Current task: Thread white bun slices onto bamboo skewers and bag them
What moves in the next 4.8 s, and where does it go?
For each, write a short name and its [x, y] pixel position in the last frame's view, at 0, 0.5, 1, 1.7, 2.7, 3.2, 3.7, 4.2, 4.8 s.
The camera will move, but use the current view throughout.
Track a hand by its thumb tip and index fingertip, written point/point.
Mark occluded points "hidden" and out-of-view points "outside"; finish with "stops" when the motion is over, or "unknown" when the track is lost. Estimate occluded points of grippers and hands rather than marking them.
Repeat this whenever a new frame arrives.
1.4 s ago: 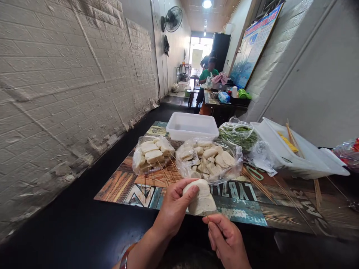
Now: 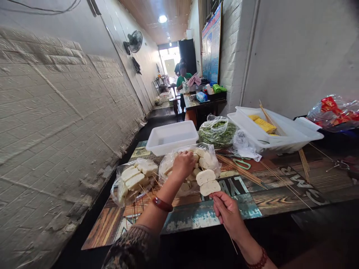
bamboo skewer with white bun slices: [209, 186] [210, 188] [205, 202] [202, 205] [197, 218] [195, 218] [194, 217] [193, 214] [191, 215]
white bun slice: hidden [183, 171] [174, 192] [174, 191] [171, 189] [171, 191] [173, 192] stops
left hand: [195, 161]/[195, 157] [182, 168]/[186, 162] [172, 190]/[172, 185] [170, 194]/[172, 179] [159, 195]/[164, 185] [160, 197]/[165, 186] [163, 199]/[167, 190] [167, 200]/[172, 192] [170, 200]/[178, 192]
right hand: [213, 196]/[209, 199] [213, 198]/[209, 201] [206, 212]/[204, 219] [201, 217]/[199, 223] [194, 232]/[194, 242] [193, 233]/[193, 242] [191, 232]/[193, 242] [189, 228]/[192, 239] [193, 231]/[194, 237]

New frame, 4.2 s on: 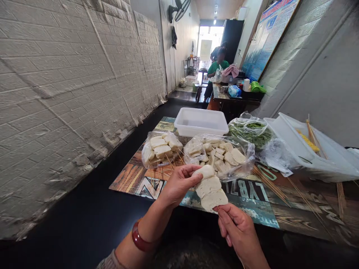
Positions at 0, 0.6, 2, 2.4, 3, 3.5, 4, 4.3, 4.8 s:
bamboo skewer with white bun slices: [213, 197] [213, 197] [210, 187] [219, 156] [220, 161] stops
white bun slice: [204, 173] [204, 173] [201, 165] [216, 144] [216, 148] stops
thin clear plastic bag: [275, 154] [275, 154] [275, 154] [275, 154] [275, 154] [281, 145] [243, 161] [208, 177] [192, 167]
left hand: [205, 175]/[206, 170] [210, 176]/[213, 172] [206, 166]/[204, 158] [217, 169]/[212, 165] [232, 179]/[227, 178] [224, 184]/[224, 184] [219, 169]/[209, 145] [204, 176]/[203, 177] [155, 159]/[157, 164]
right hand: [218, 207]/[213, 217] [219, 211]/[213, 215] [220, 195]/[214, 202] [227, 165]/[220, 167] [268, 153]/[265, 148] [304, 129]/[294, 130] [263, 138]/[254, 142] [222, 144]/[219, 151] [227, 156]/[225, 160]

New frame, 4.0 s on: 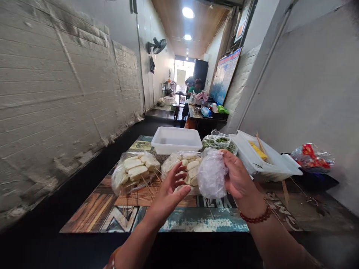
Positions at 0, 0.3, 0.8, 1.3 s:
thin clear plastic bag: [212, 174] [184, 193] [170, 186] [169, 214]
left hand: [191, 183]/[184, 163] [179, 192]/[179, 194] [132, 182]/[133, 187] [152, 192]/[163, 188]
right hand: [219, 154]/[216, 157] [193, 161]/[192, 167] [199, 171]/[198, 175] [173, 232]/[168, 197]

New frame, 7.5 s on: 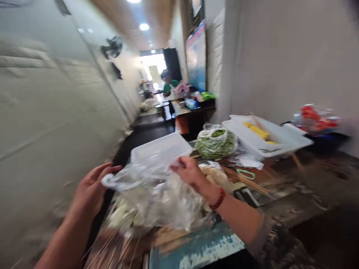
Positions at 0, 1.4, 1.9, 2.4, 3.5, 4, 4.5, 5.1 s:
thin clear plastic bag: [160, 194] outside outside outside hidden hidden [208, 251] [171, 257]
plastic bag of loose bun slices: [212, 178] [212, 178] [212, 178] [212, 178] [186, 187] [200, 178] [217, 182] [217, 182]
plastic bag of skewered bun slices: [123, 213] [136, 221] [141, 201] stops
left hand: [103, 184]/[106, 179] [118, 261]/[99, 237] [135, 258]/[112, 234] [132, 242]/[113, 223] unknown
right hand: [168, 167]/[174, 172] [185, 255]/outside [173, 258]/outside [179, 247]/[176, 259] [222, 185]/[224, 164] [233, 177]/[232, 161] [228, 223]/[219, 197] [189, 218]/[180, 222]

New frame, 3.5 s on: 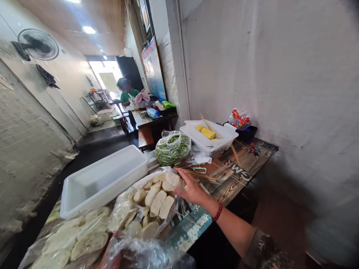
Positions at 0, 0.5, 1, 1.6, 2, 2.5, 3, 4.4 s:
thin clear plastic bag: hidden hidden [158, 263] outside outside outside outside [119, 252]
plastic bag of loose bun slices: [146, 204] [160, 189] [171, 190] stops
right hand: [174, 190]/[175, 169] [185, 180]/[183, 165] [171, 225]/[165, 203] [135, 237]/[124, 247] [99, 256]/[74, 252] outside [138, 229]/[125, 251] [129, 232]/[123, 243]

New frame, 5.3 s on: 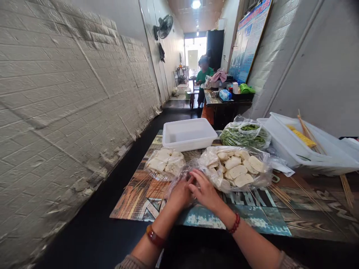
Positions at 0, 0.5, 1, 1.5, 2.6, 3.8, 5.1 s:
bamboo skewer with white bun slices: [241, 176] [241, 176] [241, 176] [241, 176] [216, 197] [182, 203] [189, 202]
white bun slice: [233, 163] [233, 163] [233, 163] [233, 163] [204, 179] [179, 189] [187, 188]
thin clear plastic bag: [185, 183] [183, 183] [189, 182] [192, 180] [183, 185] [189, 193] [194, 189]
left hand: [195, 187]/[197, 175] [191, 186]/[195, 175] [195, 185]/[197, 178] [201, 187]/[202, 179] [178, 192]/[171, 180] [168, 191]/[169, 182] [188, 208]/[195, 196]
right hand: [190, 185]/[186, 173] [193, 184]/[188, 174] [215, 196]/[206, 189] [285, 191]/[275, 187] [231, 225]/[227, 232] [182, 235]/[182, 233] [187, 234]/[184, 234]

